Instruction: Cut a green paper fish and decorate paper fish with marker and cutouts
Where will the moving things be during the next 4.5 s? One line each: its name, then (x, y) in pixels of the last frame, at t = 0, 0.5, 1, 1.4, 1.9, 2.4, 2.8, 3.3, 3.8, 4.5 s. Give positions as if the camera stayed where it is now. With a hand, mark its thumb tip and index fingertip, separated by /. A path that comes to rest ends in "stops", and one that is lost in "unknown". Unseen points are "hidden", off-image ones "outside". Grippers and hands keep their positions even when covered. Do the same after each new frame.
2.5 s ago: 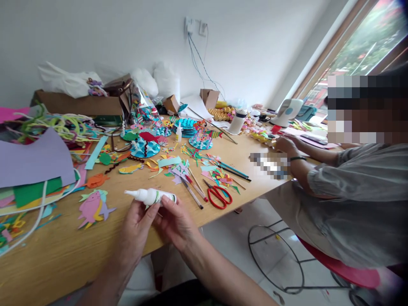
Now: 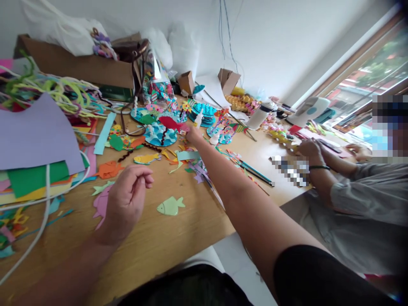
left hand: (144, 176)/(152, 174) (150, 183)/(162, 179) (154, 187)/(167, 183) (155, 189)/(167, 184) (156, 189)/(169, 185) (157, 189)/(170, 184) (158, 188)/(171, 185) (159, 189)/(172, 186) (158, 188)/(171, 186) (157, 186)/(167, 184)

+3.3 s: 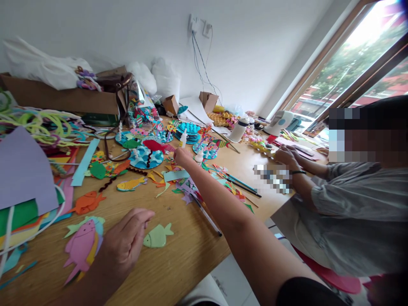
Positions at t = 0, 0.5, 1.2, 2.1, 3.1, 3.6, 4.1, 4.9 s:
thin yellow paper strip: hidden hidden hidden hidden (171, 214) (170, 218) (164, 225) hidden
left hand: (143, 221)/(156, 216) (141, 221)/(155, 216) (140, 218)/(151, 213) (166, 218)/(161, 214) (174, 219)/(169, 221) (172, 225)/(167, 226) (167, 230)/(162, 231) (134, 257)/(148, 248)

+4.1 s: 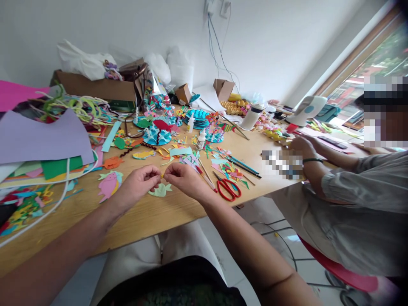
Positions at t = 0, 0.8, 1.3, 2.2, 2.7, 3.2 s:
left hand: (164, 178)/(161, 180) (142, 198)/(153, 197) stops
right hand: (165, 177)/(166, 180) (159, 185)/(158, 189) (160, 185)/(157, 187) stops

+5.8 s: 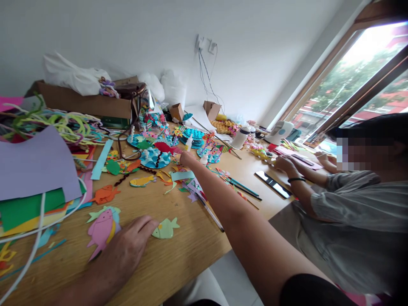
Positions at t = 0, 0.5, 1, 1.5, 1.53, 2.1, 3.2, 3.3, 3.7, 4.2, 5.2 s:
thin yellow paper strip: hidden hidden hidden hidden hidden hidden (173, 193) (172, 195) (175, 218) (173, 226) hidden
left hand: (141, 233)/(160, 227) (140, 233)/(159, 227) (141, 231)/(158, 226) (142, 230)/(157, 224) (142, 230)/(157, 224) (142, 230)/(156, 225) (162, 215)/(162, 211) (170, 214)/(169, 208) (182, 220)/(174, 223) (178, 231)/(172, 236) (152, 221)/(159, 221)

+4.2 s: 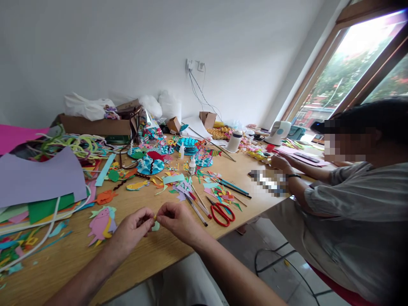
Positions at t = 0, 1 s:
left hand: (157, 219)/(154, 225) (139, 215)/(146, 216)
right hand: (157, 220)/(158, 222) (171, 168)/(172, 165)

